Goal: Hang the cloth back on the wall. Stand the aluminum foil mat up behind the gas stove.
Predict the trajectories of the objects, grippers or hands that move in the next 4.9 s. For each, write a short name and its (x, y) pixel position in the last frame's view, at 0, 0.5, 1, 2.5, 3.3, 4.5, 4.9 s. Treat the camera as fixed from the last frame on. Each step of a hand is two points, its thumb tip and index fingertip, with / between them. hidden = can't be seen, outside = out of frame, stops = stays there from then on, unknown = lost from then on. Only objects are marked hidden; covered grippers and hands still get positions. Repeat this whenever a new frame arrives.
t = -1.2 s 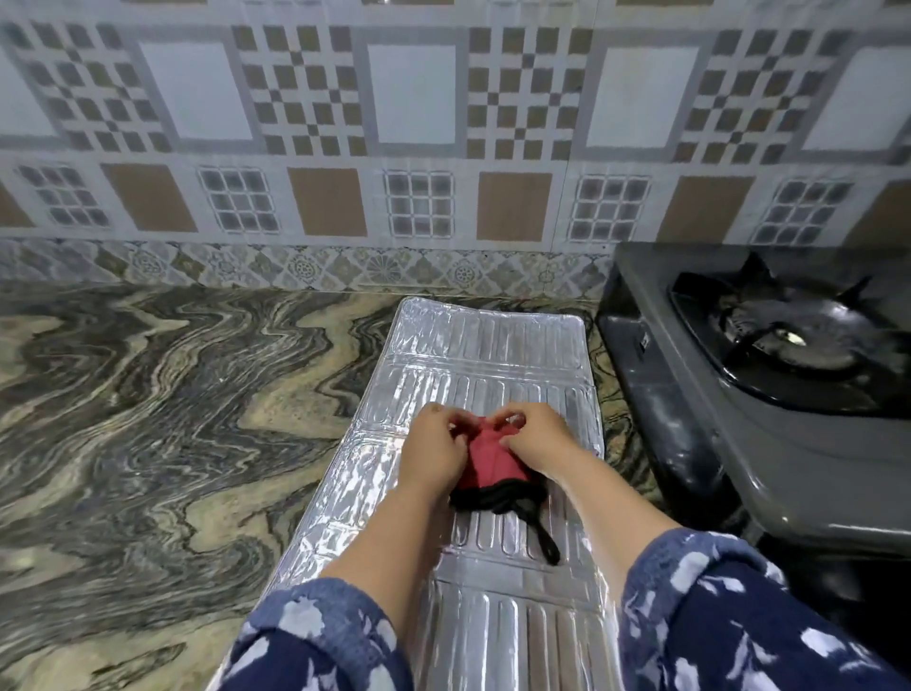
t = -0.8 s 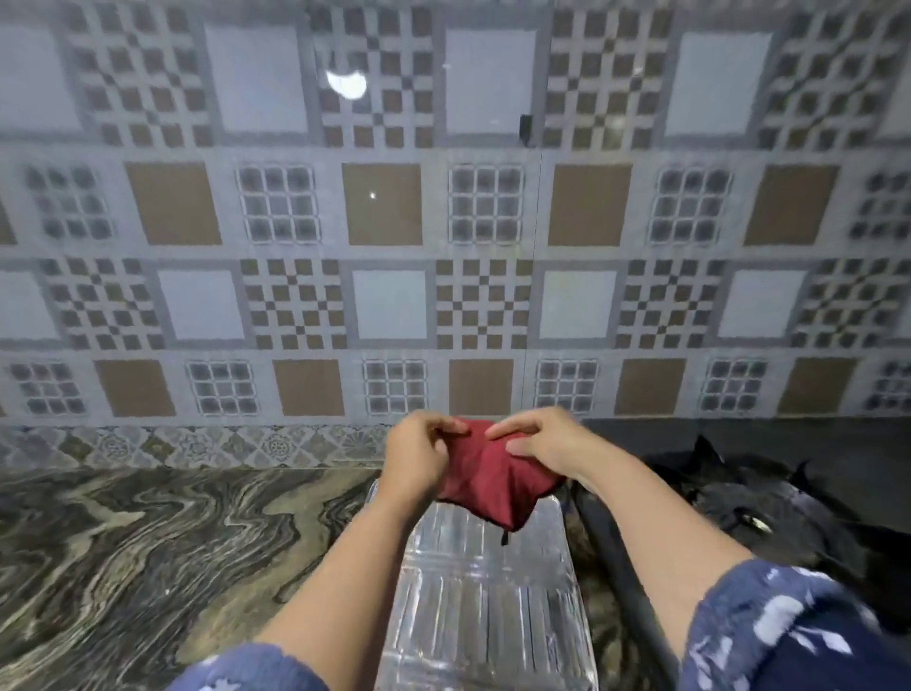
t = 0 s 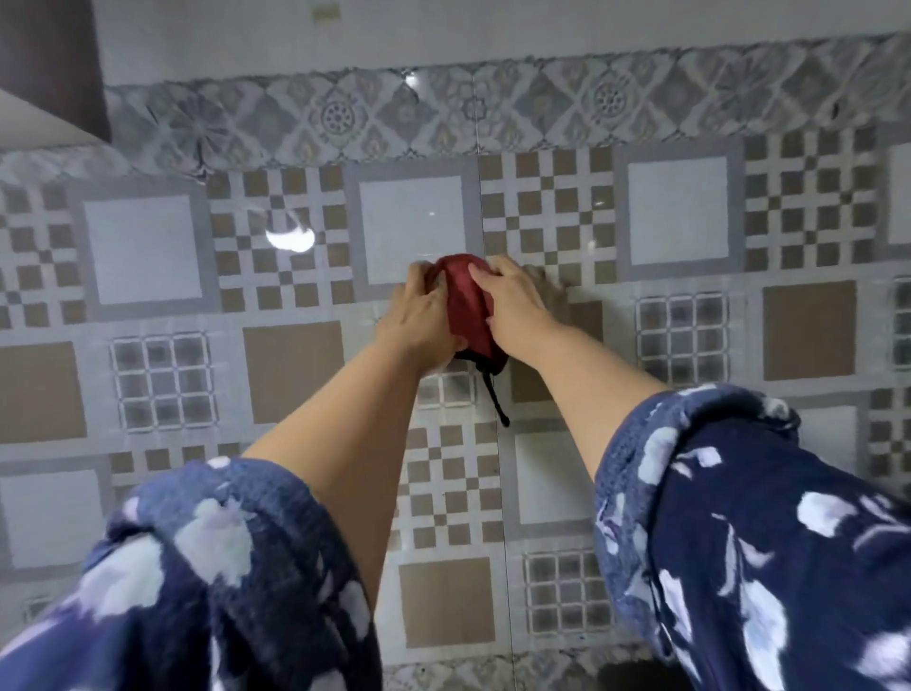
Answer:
red cloth with black trim: (467, 306) (467, 326) stops
left hand: (466, 338)/(445, 270) (446, 355)/(446, 316) (353, 592)/(378, 551) unknown
right hand: (488, 309)/(468, 270) (505, 333)/(486, 305) (456, 540)/(426, 492) unknown

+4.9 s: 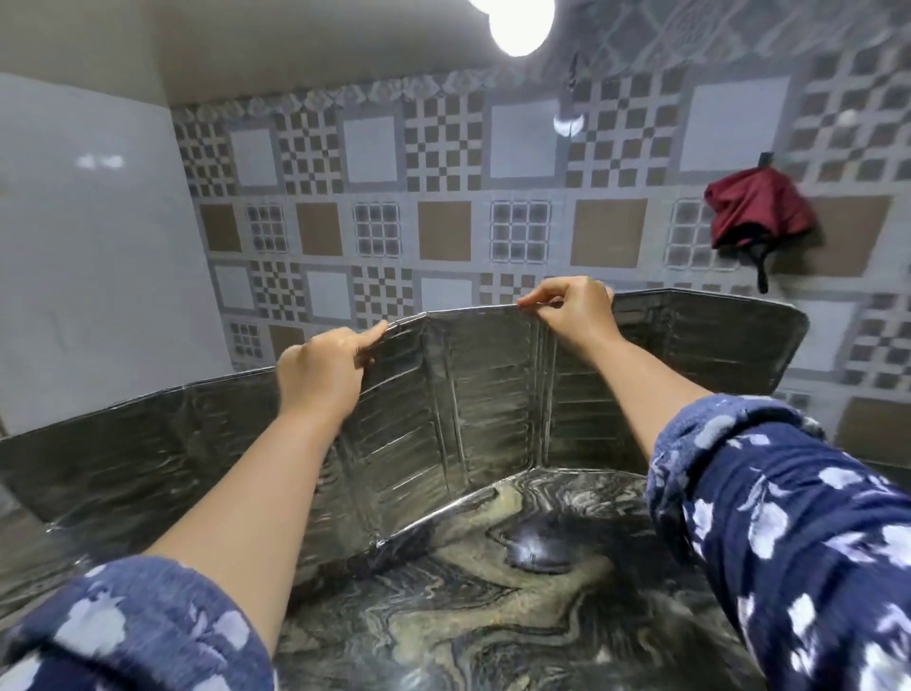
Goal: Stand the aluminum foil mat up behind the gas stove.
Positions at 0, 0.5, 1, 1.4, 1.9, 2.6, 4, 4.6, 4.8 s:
folding aluminum foil mat: (448, 413) (631, 333) (831, 346) (891, 380) (882, 380) (871, 407) outside outside outside
left hand: (353, 349)/(379, 312) (549, 271)/(560, 236) (765, 283)/(786, 257) (808, 317)/(835, 296) (802, 317)/(828, 299) (806, 346)/(836, 327) (752, 353)/(771, 341) (783, 349)/(797, 332) (801, 355)/(804, 339)
right hand: (529, 302)/(517, 299) (713, 213)/(703, 211) outside outside outside outside (817, 336)/(805, 334) (837, 328)/(820, 331) (841, 333)/(827, 332)

